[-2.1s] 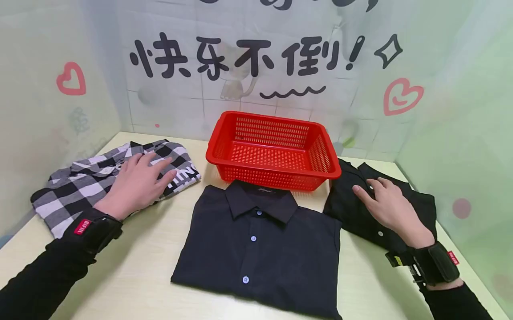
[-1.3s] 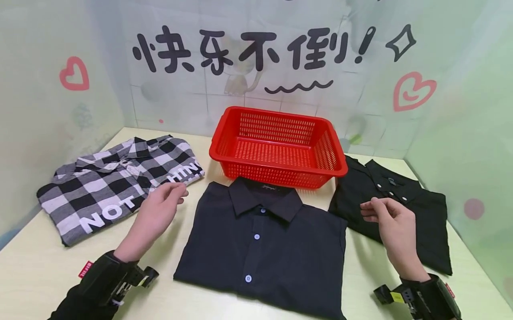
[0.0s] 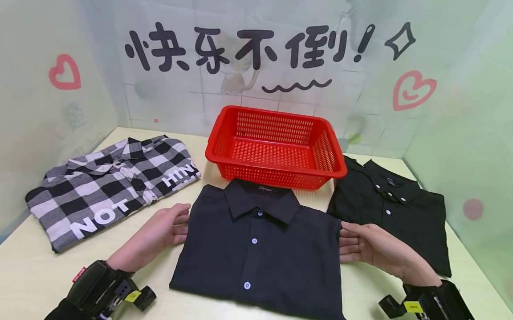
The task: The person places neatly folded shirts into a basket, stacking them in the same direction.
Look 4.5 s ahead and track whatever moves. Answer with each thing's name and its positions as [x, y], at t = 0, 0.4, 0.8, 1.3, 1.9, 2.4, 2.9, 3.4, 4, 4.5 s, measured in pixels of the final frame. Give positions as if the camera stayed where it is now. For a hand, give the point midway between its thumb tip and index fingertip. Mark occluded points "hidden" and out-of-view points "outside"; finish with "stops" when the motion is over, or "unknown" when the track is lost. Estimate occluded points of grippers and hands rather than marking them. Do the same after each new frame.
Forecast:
left hand: [196, 207] [201, 207] [199, 204] [203, 207] [208, 210] [215, 210] [213, 214] [211, 218] stops
right hand: [329, 229] [325, 228] [325, 225] [319, 220] [309, 218] [303, 222] [302, 226] [303, 228] [307, 228] [308, 232]

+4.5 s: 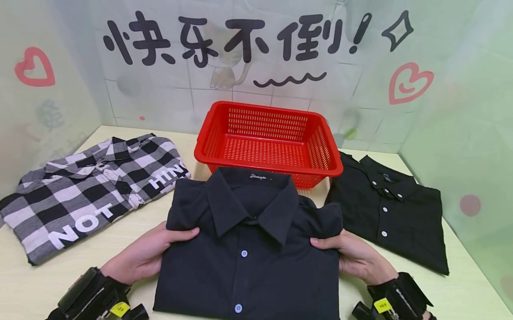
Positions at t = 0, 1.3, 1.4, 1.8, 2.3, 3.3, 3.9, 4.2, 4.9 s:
dark navy shirt with blue buttons: [248, 251] [251, 244] [251, 244] [251, 240] [254, 226] [262, 193] [261, 176] [261, 167] [259, 159]
left hand: [200, 222] [200, 219] [199, 218] [199, 216] [200, 205] [206, 177] [206, 162] [208, 154] [212, 141]
right hand: [303, 233] [307, 224] [308, 224] [310, 219] [315, 211] [326, 184] [322, 168] [319, 159] [310, 147]

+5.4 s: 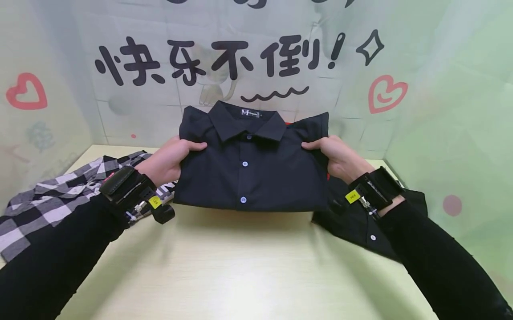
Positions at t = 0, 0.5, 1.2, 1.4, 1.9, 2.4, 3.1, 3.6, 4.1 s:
dark navy shirt with blue buttons: [250, 161] [253, 155] [253, 150] [253, 151] [254, 151] [253, 151] [254, 158] stops
left hand: [206, 144] [213, 135] [212, 132] [212, 134] [215, 138] [213, 137] [219, 140] [218, 126] [223, 115]
right hand: [297, 145] [300, 135] [301, 134] [299, 135] [296, 136] [292, 136] [289, 143] [289, 147] [297, 141]

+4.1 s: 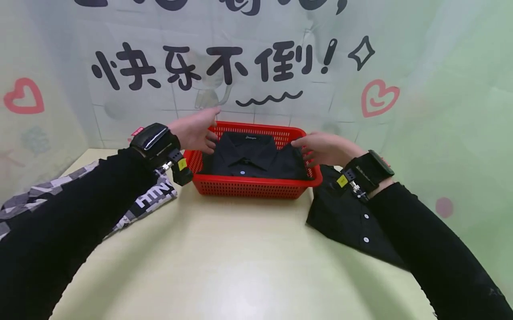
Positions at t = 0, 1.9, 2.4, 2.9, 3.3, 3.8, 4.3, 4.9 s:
black shirt with white buttons: [365, 218] [365, 218] [353, 207] [349, 219] [360, 230] [360, 228] [361, 227] [356, 226]
left hand: [217, 118] [312, 210] [307, 220] [308, 241] [307, 204] [321, 203] [328, 205] [325, 205]

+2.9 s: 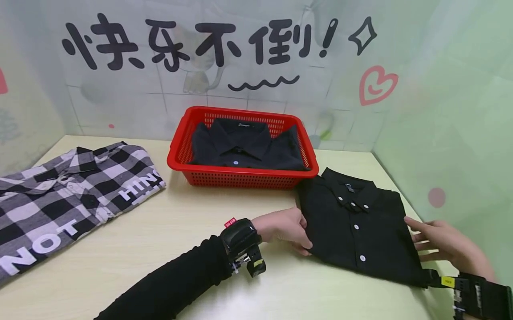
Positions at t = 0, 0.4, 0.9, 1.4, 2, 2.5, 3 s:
left hand: [304, 236] [302, 196] [317, 196] [323, 197] [321, 198] stops
right hand: [400, 221] [396, 222] [385, 214] [374, 216] [374, 217] [377, 216] [378, 219]

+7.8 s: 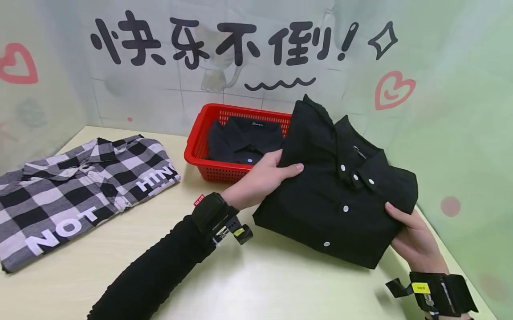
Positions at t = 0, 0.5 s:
black shirt with white buttons: [341, 191] [309, 162]
left hand: [297, 164] [263, 140]

